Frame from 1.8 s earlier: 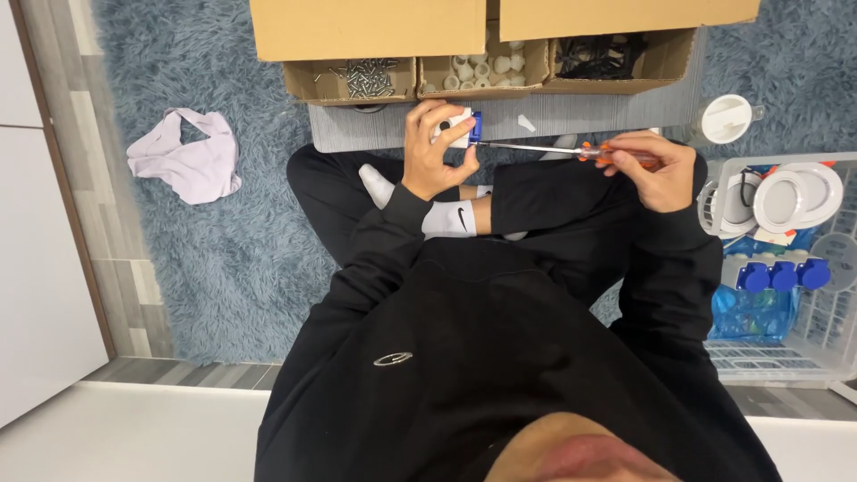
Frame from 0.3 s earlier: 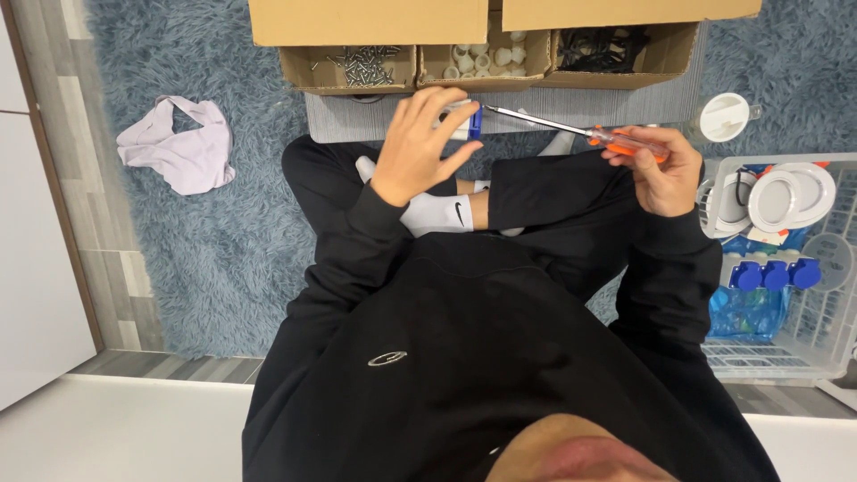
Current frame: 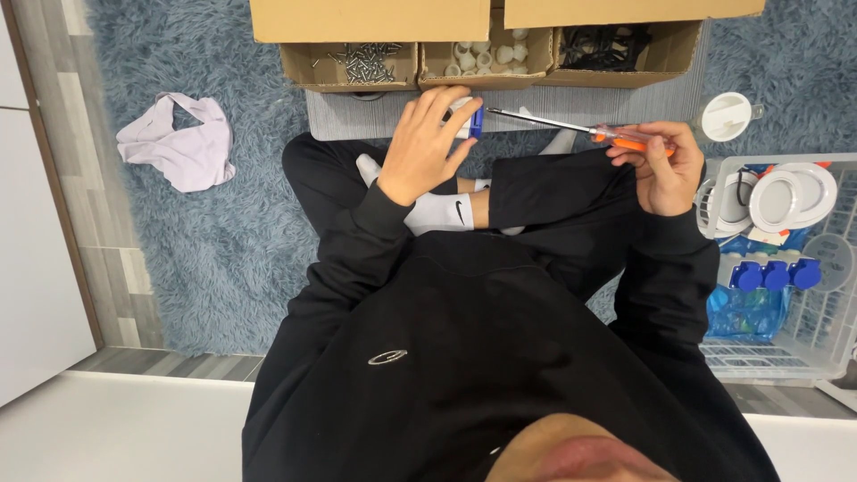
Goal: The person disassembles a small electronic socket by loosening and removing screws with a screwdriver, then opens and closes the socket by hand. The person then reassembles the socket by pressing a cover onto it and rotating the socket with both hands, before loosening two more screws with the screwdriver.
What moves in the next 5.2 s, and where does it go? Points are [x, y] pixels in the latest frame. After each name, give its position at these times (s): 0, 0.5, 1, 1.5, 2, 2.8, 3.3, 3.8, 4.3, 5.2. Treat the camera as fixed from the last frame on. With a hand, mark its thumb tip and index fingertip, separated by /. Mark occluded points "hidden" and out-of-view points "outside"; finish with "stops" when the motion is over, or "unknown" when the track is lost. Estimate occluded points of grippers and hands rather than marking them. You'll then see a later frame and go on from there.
orange-handled screwdriver: [597, 131] [592, 140] [587, 142] [585, 145] [585, 145] [579, 148] [575, 152] [574, 155] [577, 149] [578, 149]
left hand: [472, 136]/[477, 102] [466, 137]/[482, 117] [457, 138]/[475, 132] [481, 137]/[475, 136] [479, 138]/[481, 122] [481, 138]/[481, 129] stops
right hand: [654, 137]/[644, 130] [655, 136]/[641, 134] [648, 136]/[634, 135] [647, 139]/[633, 137] [645, 141]/[632, 139] [609, 156]/[618, 144] [610, 147]/[607, 145] [613, 137]/[608, 127] [609, 149]/[602, 136] [610, 148]/[615, 132]

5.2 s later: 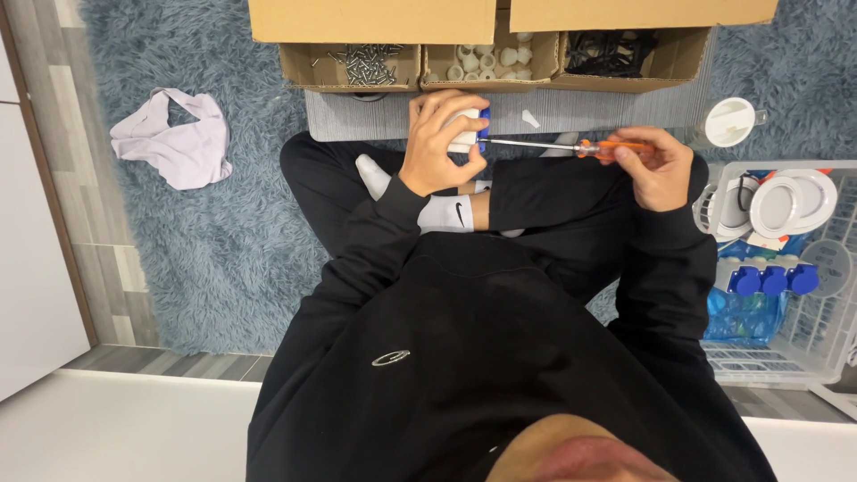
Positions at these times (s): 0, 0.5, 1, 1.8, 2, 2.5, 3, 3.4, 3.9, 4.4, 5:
right hand: [615, 149]/[620, 132] [621, 141]/[622, 120] [617, 139]/[612, 128] [616, 149]/[624, 129] [608, 155]/[620, 123] [603, 165]/[613, 151] [605, 156]/[607, 144] [620, 134]/[598, 149] [604, 161]/[613, 136] [609, 161]/[617, 141] [610, 161]/[617, 150]

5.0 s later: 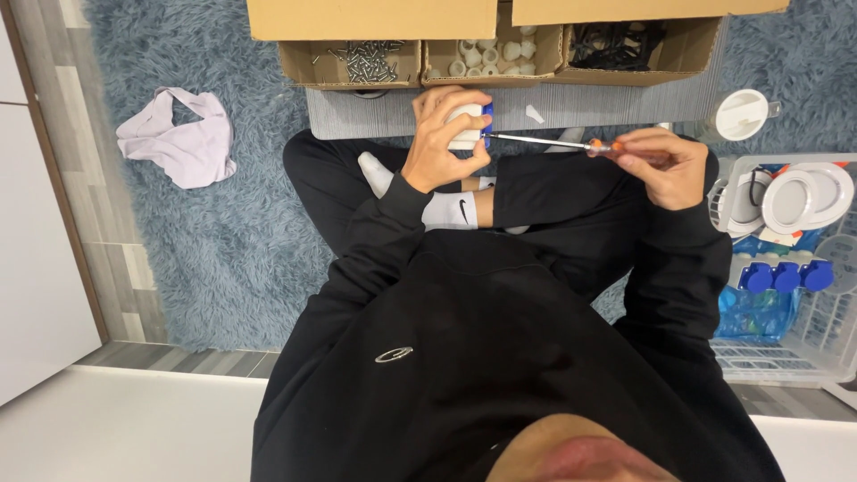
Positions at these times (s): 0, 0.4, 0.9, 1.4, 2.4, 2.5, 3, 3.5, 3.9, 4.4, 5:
orange-handled screwdriver: [592, 147] [588, 150] [588, 158] [593, 147] [593, 158] [595, 160] [600, 162] [614, 151] [608, 138] [611, 139] [602, 147]
left hand: [480, 137]/[486, 129] [480, 136]/[486, 128] [477, 136]/[484, 130] [479, 134]/[484, 129] [485, 138]/[489, 121] [487, 136]/[490, 119] [495, 144]/[494, 140] [402, 58]/[371, 65] [497, 141]/[486, 96] [494, 139]/[486, 106] [490, 144]/[480, 139]
right hand: [617, 157]/[624, 146] [630, 134]/[611, 144] [608, 171]/[616, 159] [642, 130]/[619, 128] [595, 174]/[611, 152] [596, 177]/[612, 154] [607, 178]/[624, 154] [639, 169]/[647, 148] [666, 151]/[660, 138] [676, 143]/[665, 137] [669, 145]/[656, 142]

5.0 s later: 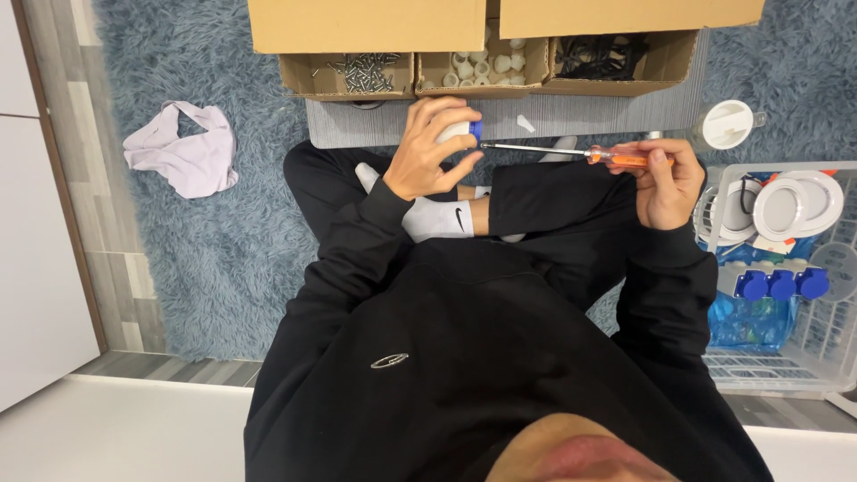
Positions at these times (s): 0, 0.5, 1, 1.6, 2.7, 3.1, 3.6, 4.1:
orange-handled screwdriver: [592, 154] [584, 151] [584, 155] [581, 156] [581, 156] [580, 161] [596, 165] [607, 166]
left hand: [481, 149]/[472, 145] [477, 145]/[478, 136] [477, 147]/[484, 136] [478, 150]/[488, 136] [471, 150]/[486, 136] [473, 149]/[486, 137] [490, 144]/[483, 137] [433, 99]/[430, 98]
right hand: [656, 151]/[644, 148] [650, 148]/[637, 145] [649, 144]/[628, 147] [609, 164]/[615, 145] [603, 165]/[615, 141] [614, 158]/[607, 152] [628, 160]/[625, 155] [645, 165]/[635, 158]

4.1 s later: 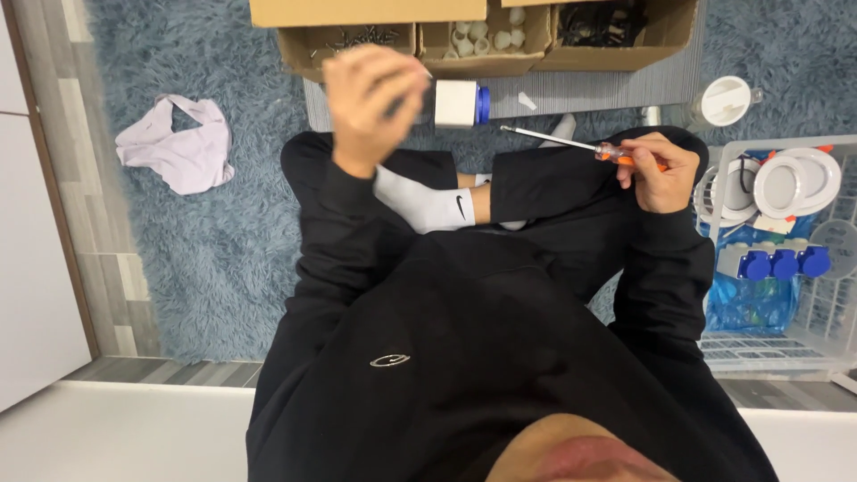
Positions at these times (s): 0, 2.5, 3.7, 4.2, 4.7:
orange-handled screwdriver: [599, 150] [582, 124] [571, 120] [574, 119] [577, 112]
blue socket cover: [482, 104] [473, 102] [468, 90] stops
left hand: [424, 77]/[421, 76] [468, 110]/[468, 97] [461, 115]/[464, 111] stops
right hand: [635, 147]/[625, 140] [637, 118]/[625, 116] [602, 115]/[611, 96] [610, 97]/[594, 114] [606, 96]/[596, 102]

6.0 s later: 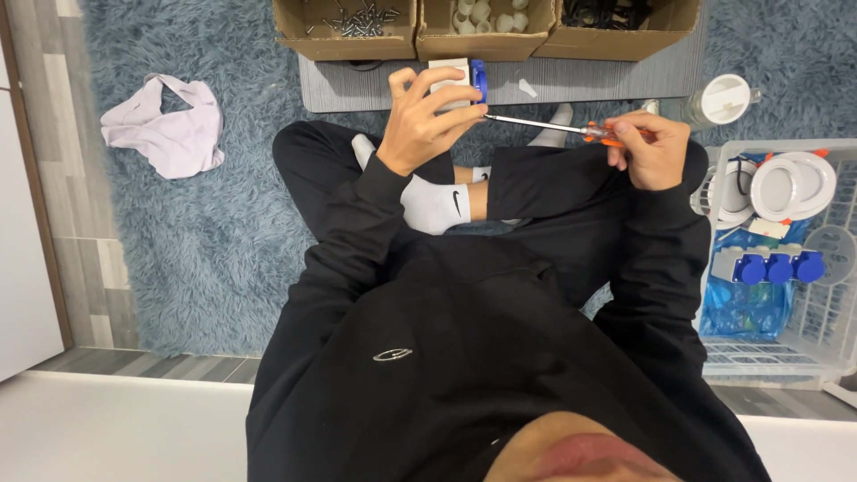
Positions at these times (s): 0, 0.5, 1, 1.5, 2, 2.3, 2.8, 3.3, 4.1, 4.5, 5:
orange-handled screwdriver: [588, 131] [551, 150] [534, 145] [490, 160] [469, 177] stops
blue socket cover: [478, 82] [475, 83] [475, 83] [477, 86] [471, 92] [461, 92] [463, 128] [493, 175] [437, 158] [438, 169] [431, 163]
black rubber gasket: hidden hidden hidden hidden hidden hidden hidden [508, 174] [666, 29] hidden hidden
left hand: [488, 107]/[482, 110] [391, 25]/[398, 16] [383, 6]/[373, 27] [470, 123]/[486, 82] [475, 121]/[484, 83] [467, 125]/[480, 78] [480, 148]/[472, 125] [501, 200]/[500, 176] [457, 180]/[426, 156] [441, 183]/[432, 158] [407, 163]/[433, 147]
right hand: [614, 119]/[607, 122] [568, 140]/[564, 141] [547, 138]/[546, 139] [496, 192]/[491, 161] [474, 205]/[467, 181] [475, 196]/[469, 178] [487, 173]/[486, 162] [516, 150]/[505, 143] [713, 32]/[699, 23] [711, 22]/[703, 5] [469, 210]/[479, 180]

